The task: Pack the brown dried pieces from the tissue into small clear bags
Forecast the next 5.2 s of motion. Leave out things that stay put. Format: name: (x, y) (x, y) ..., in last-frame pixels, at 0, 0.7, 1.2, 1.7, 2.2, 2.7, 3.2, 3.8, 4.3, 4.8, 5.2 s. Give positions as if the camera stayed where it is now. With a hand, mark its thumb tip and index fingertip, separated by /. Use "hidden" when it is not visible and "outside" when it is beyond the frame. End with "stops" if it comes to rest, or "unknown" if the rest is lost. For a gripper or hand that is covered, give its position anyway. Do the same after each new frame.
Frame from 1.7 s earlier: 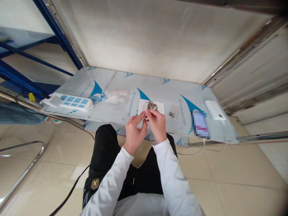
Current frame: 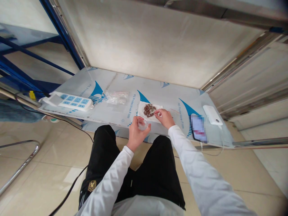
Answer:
pinch of brown dried pieces: hidden (154, 112) (155, 110) (143, 123) hidden hidden hidden (141, 132) (143, 130) (143, 132) (143, 135)
left hand: (150, 125)/(143, 120) (147, 125)/(144, 121) (146, 126)/(144, 121) (149, 127)/(146, 121) (144, 124)/(141, 120) (143, 124)/(141, 119) (147, 126)/(144, 121) (140, 119)/(140, 120) (142, 118)/(142, 119) (144, 121)/(144, 121) (147, 124)/(147, 124)
right hand: (156, 114)/(154, 114) (156, 114)/(155, 113) (156, 112)/(155, 110) (145, 123)/(144, 120) (156, 115)/(154, 112) (153, 113)/(152, 113) (142, 124)/(142, 126) (149, 122)/(148, 120) (146, 120)/(145, 119) (146, 122)/(146, 121) (148, 124)/(147, 124)

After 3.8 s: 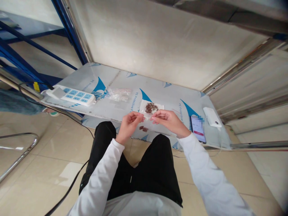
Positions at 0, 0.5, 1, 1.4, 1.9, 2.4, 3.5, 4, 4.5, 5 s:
small clear zip bag: (145, 123) (146, 121) (147, 123) (147, 126) (152, 132) (153, 133) (174, 115) stops
small clear zip bag: hidden hidden hidden hidden hidden hidden hidden (111, 97) (151, 115) (154, 117)
pinch of brown dried pieces: (144, 129) (146, 127) (146, 128) (146, 131) (151, 138) hidden hidden hidden hidden hidden
left hand: (144, 116)/(143, 117) (146, 115)/(145, 116) (148, 118)/(147, 119) (151, 121)/(150, 121) (156, 126)/(155, 127) (154, 124)/(158, 130) (113, 96)/(107, 95) (115, 96)/(113, 95) (153, 116)/(152, 112) (152, 114)/(152, 115)
right hand: (152, 119)/(151, 117) (150, 117)/(148, 116) (150, 119)/(149, 118) (152, 122)/(150, 122) (160, 125)/(156, 127) (159, 130)/(157, 128) (170, 122)/(171, 118) (164, 120)/(163, 118) (154, 111)/(152, 110) (158, 114)/(157, 111)

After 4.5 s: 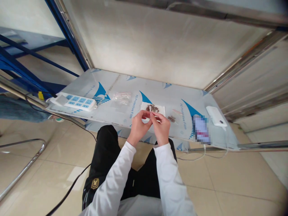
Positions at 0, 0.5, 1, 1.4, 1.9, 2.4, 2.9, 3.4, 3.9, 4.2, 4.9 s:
small clear zip bag: (149, 118) (153, 119) (150, 123) (142, 121) (140, 121) (140, 121) (144, 122) (145, 123) (139, 121) (140, 122) (145, 123)
pinch of brown dried pieces: hidden hidden hidden hidden (150, 113) (152, 114) (145, 118) hidden hidden hidden (144, 128)
left hand: (152, 118)/(151, 114) (151, 117)/(151, 117) (151, 126)/(152, 118) (148, 122)/(146, 119) (145, 122)/(139, 116) (146, 121)/(141, 117) (151, 123)/(146, 117) (150, 123)/(146, 118) (144, 120)/(140, 115) (145, 121)/(141, 116) (145, 114)/(145, 115)
right hand: (152, 114)/(150, 112) (157, 116)/(156, 112) (156, 121)/(150, 118) (155, 116)/(153, 114) (150, 116)/(148, 115) (153, 116)/(152, 115) (147, 118)/(147, 115) (152, 115)/(149, 114) (151, 116)/(149, 116) (150, 115)/(150, 112) (151, 118)/(150, 118)

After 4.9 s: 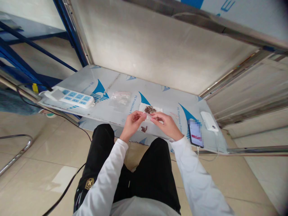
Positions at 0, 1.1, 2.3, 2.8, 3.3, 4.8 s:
small clear zip bag: (145, 124) (153, 127) (170, 118) hidden hidden (172, 119)
small clear zip bag: hidden hidden hidden (115, 103) (148, 113) (151, 125)
pinch of brown dried pieces: (144, 129) (153, 132) (167, 121) hidden hidden hidden
left hand: (146, 115)/(145, 116) (154, 122)/(152, 124) (123, 107)/(122, 106) (117, 103)/(115, 102) (145, 114)/(138, 110) (151, 121)/(151, 121)
right hand: (151, 119)/(150, 119) (156, 122)/(154, 122) (172, 113)/(176, 113) (163, 117)/(165, 112) (152, 111)/(151, 110) (151, 126)/(149, 121)

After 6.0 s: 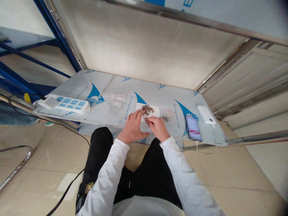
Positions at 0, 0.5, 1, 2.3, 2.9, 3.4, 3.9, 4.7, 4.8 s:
small clear zip bag: (144, 124) (135, 122) (136, 122) (136, 121) (134, 121) (139, 122) (137, 123) (140, 122) (141, 122)
left hand: (147, 131)/(147, 114) (141, 121)/(137, 116) (143, 122)/(138, 116) (142, 119)/(136, 114) (140, 118)/(134, 114) (144, 122)/(139, 115) (143, 121)/(138, 115) (148, 122)/(142, 114) (149, 124)/(142, 113)
right hand: (146, 120)/(142, 123) (145, 114)/(143, 110) (148, 110)/(145, 108) (153, 115)/(151, 113) (149, 115)/(147, 112) (144, 114)/(143, 111) (146, 113)/(144, 112) (138, 122)/(139, 122) (139, 123)/(140, 121)

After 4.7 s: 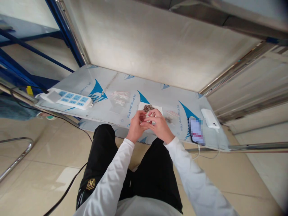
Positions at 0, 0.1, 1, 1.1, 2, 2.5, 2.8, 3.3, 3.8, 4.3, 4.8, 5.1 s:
small clear zip bag: (144, 122) (144, 122) (150, 121) (150, 121) (151, 125) (153, 129) (151, 131) (172, 117) stops
small clear zip bag: hidden hidden hidden hidden hidden hidden hidden hidden (119, 102) (144, 120) (153, 124) (154, 125)
pinch of brown dried pieces: hidden hidden (149, 127) (149, 127) (150, 130) (151, 134) (151, 137) (170, 122) stops
left hand: (151, 123)/(146, 114) (153, 124)/(146, 113) (148, 114)/(148, 115) (149, 114)/(148, 115) (152, 119)/(150, 119) (154, 124)/(154, 125) (150, 123)/(152, 128) (115, 107)/(111, 106) (117, 102)/(115, 103) (145, 117)/(142, 116) (154, 121)/(153, 121) (155, 122)/(153, 120)
right hand: (142, 122)/(142, 123) (143, 123)/(144, 122) (153, 118)/(154, 110) (152, 117)/(152, 114) (157, 119)/(156, 121) (155, 123)/(155, 124) (155, 122)/(155, 123) (177, 113)/(180, 112) (177, 118)/(181, 114) (149, 116)/(146, 114) (156, 125)/(151, 119) (154, 126)/(150, 119)

